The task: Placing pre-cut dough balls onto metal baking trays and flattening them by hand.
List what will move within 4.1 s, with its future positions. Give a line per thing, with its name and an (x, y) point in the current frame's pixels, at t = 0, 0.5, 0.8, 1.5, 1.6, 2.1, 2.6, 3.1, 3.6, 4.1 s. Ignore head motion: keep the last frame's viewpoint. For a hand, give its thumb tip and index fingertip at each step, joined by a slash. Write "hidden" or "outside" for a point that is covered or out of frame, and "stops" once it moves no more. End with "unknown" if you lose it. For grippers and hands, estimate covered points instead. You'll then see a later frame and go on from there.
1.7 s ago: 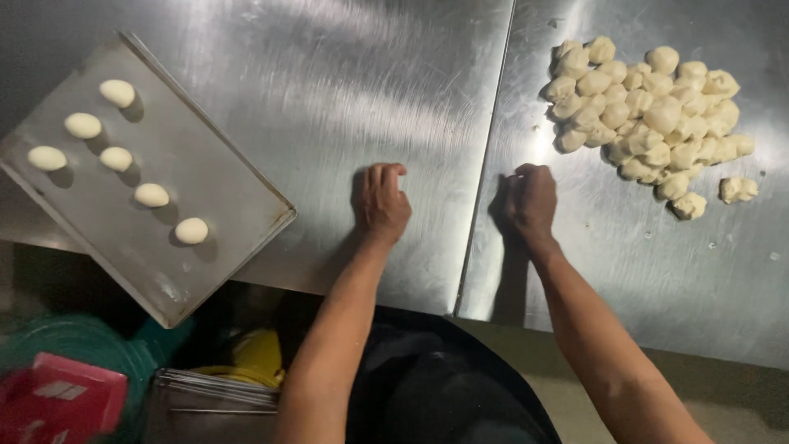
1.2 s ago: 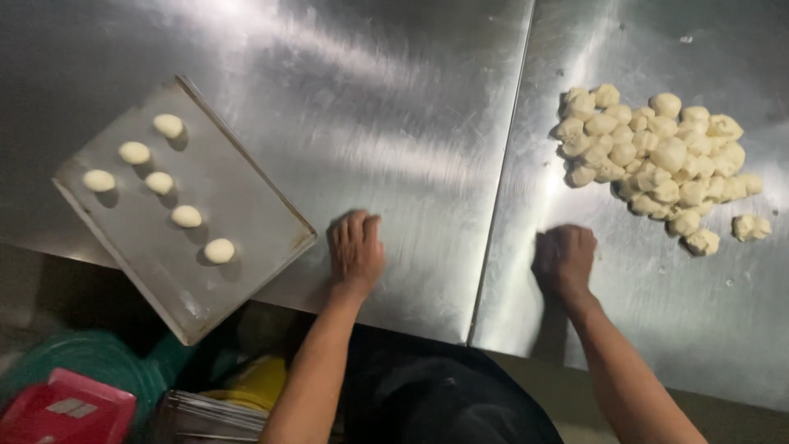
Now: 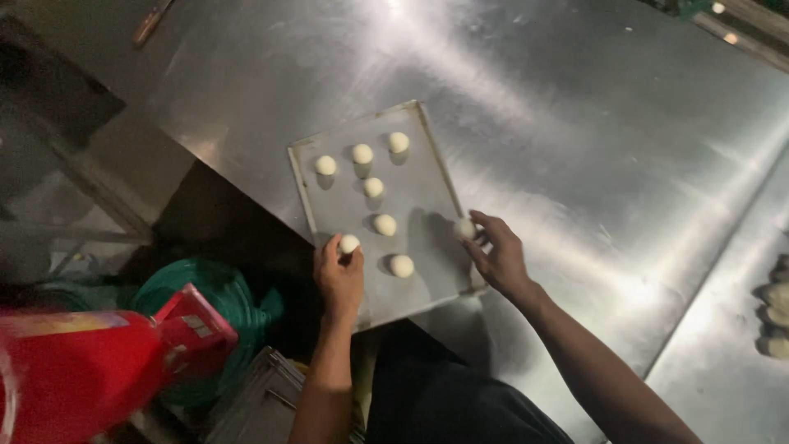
dough ball: (349, 244) (323, 195) (340, 199) stops
dough ball: (465, 229) (400, 172) (415, 171) stops
left hand: (357, 249)/(340, 237) (343, 206)/(328, 192) (338, 201)/(320, 183) (364, 241)/(343, 230) (375, 256)/(355, 247) (490, 297)/(480, 283) (613, 361)/(614, 367) (530, 346)/(523, 334) (606, 335)/(612, 329) (573, 302)/(581, 286)
right hand: (466, 241)/(472, 214) (401, 187)/(405, 166) (417, 206)/(428, 167) (627, 364)/(643, 341) (669, 351)/(697, 332) (752, 284)/(777, 286) (633, 384)/(649, 364) (691, 429)/(704, 423) (659, 353)/(668, 348) (702, 363)/(718, 364)

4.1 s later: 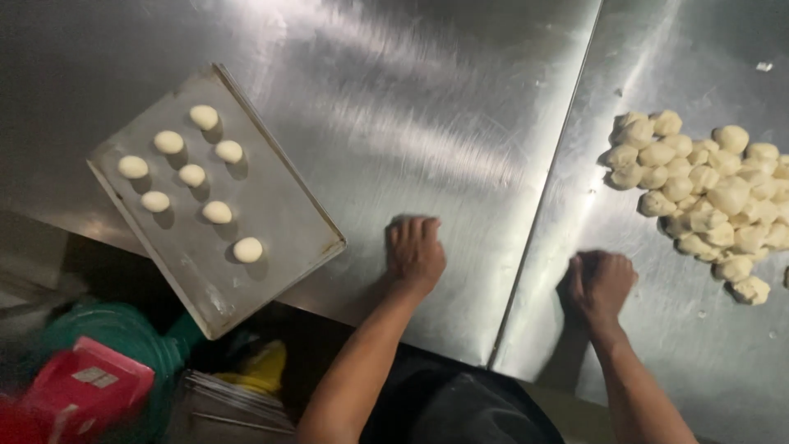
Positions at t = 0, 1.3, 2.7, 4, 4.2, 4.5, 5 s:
metal baking tray: (216, 201) (216, 201) (216, 201) (216, 201) (235, 194) (210, 192) (201, 192)
left hand: (434, 238)/(436, 220) (421, 268)/(425, 259) (433, 276)/(438, 261) (205, 282)/(183, 273) (249, 306)/(251, 312) (247, 307)/(257, 318) (226, 303)/(205, 306)
right hand: (574, 260)/(587, 257) (534, 285)/(538, 274) (521, 300)/(529, 276) (324, 214)/(344, 178) (361, 221)/(382, 219) (343, 242)/(357, 225) (582, 150)/(607, 119)

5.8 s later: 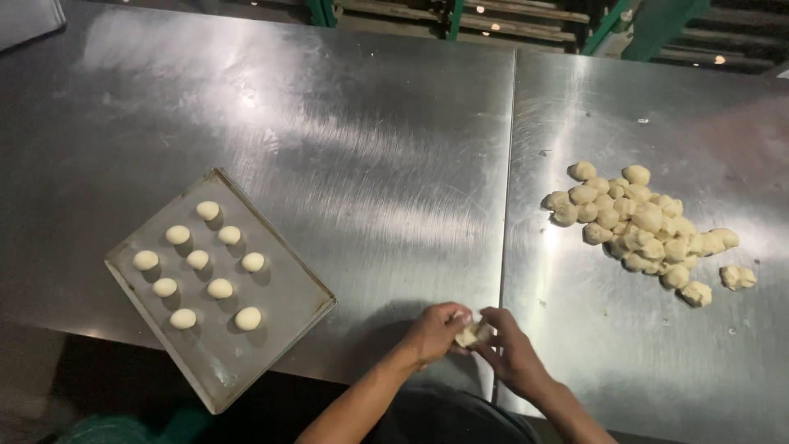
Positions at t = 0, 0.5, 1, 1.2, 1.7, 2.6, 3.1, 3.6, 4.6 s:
dough ball: (465, 334) (382, 349) hidden hidden hidden hidden hidden (395, 359) (243, 349)
dough ball: (485, 331) hidden hidden hidden hidden hidden hidden (553, 333) (324, 286)
left hand: (465, 317)/(473, 319) (398, 354)/(394, 345) (475, 319)/(478, 308) (431, 371)/(435, 356) (450, 279)/(454, 266) (448, 317)/(452, 306) (426, 299)/(431, 282) (387, 362)/(384, 352) (222, 358)/(204, 346)
right hand: (478, 343)/(486, 314) (576, 372)/(579, 359) (518, 305)/(523, 297) (544, 377)/(548, 369) (527, 288)/(539, 285) (516, 319)/(518, 308) (549, 300)/(560, 282) (548, 356)/(544, 329) (287, 300)/(279, 278)

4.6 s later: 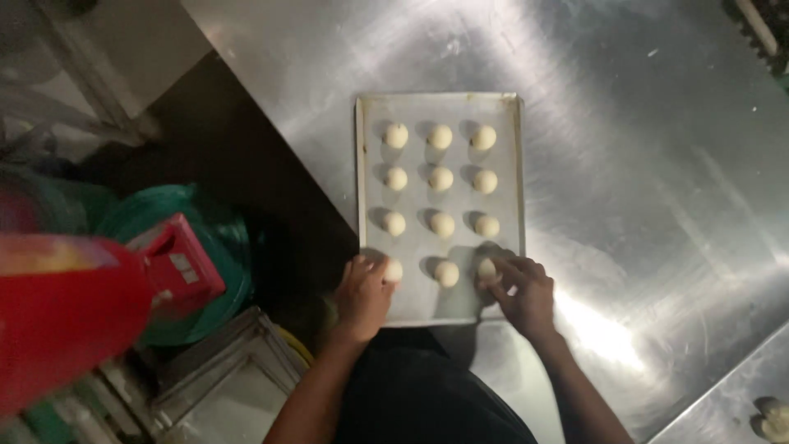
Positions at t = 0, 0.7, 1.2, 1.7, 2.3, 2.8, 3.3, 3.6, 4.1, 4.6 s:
metal baking tray: (440, 208) (440, 208) (440, 208) (440, 208) (440, 208) (440, 208) (440, 208) (436, 226) (420, 214) (484, 204)
left hand: (397, 284)/(387, 259) (419, 160)/(390, 118) (427, 154)/(394, 109) (425, 244)/(389, 202) (451, 258)/(407, 213) (472, 279)/(433, 225) (452, 280)/(439, 237) (368, 289)/(357, 292) (361, 302)/(354, 290) (409, 316)/(402, 263)
right hand: (488, 283)/(495, 258) (437, 167)/(467, 123) (444, 160)/(472, 119) (448, 255)/(475, 213) (448, 218)/(473, 176) (393, 171)/(408, 127) (410, 181)/(418, 144) (508, 264)/(517, 243) (499, 288)/(513, 279) (573, 346)/(554, 306)

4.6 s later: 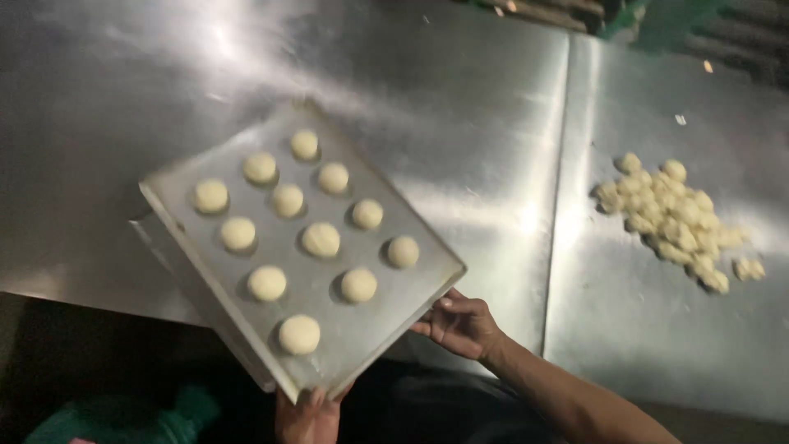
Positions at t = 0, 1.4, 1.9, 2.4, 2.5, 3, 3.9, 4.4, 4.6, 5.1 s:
metal baking tray: (306, 247) outside hidden hidden hidden hidden hidden hidden hidden hidden
metal baking tray: (203, 296) (203, 296) (203, 296) (284, 280) (277, 272) (359, 294) stops
dough ball: hidden hidden hidden hidden hidden (502, 352) (534, 326) hidden hidden hidden
dough ball: hidden hidden hidden (610, 294) (587, 299) (537, 366) (560, 337) hidden hidden hidden
left hand: (324, 384)/(291, 344) (424, 349)/(424, 338) (275, 361)/(278, 354) (290, 374)/(291, 370) (309, 371)/(312, 368) (496, 352)/(494, 337) (542, 331)/(535, 316) (462, 346)/(457, 337) (504, 297)/(506, 282) (450, 350)/(446, 337)
right hand: (444, 298)/(419, 276) (781, 359)/(780, 354) (589, 191)/(601, 173) (602, 295)/(609, 285) (587, 307)/(591, 292) (538, 374)/(535, 344) (568, 337)/(560, 331) (581, 341)/(592, 334) (557, 293)/(568, 289) (599, 354)/(610, 351)

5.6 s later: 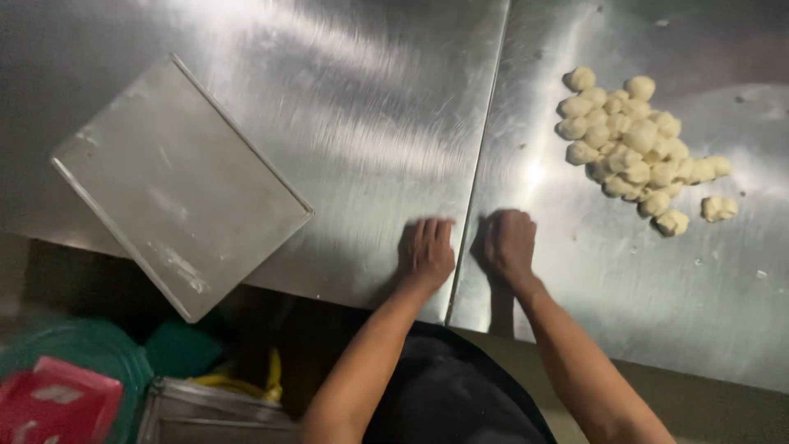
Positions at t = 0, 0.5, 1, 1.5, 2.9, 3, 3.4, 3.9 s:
left hand: (442, 244)/(449, 230) (377, 266)/(379, 248) (422, 264)/(427, 250) (389, 234)/(387, 215) (390, 259)/(391, 252) (390, 225)/(392, 217) (409, 264)/(414, 253) (424, 245)/(434, 223)
right hand: (493, 232)/(499, 224) (540, 282)/(549, 278) (501, 248)/(506, 244) (536, 253)/(545, 244) (542, 260)/(548, 256) (541, 231)/(546, 224) (507, 260)/(508, 245) (494, 222)/(511, 199)

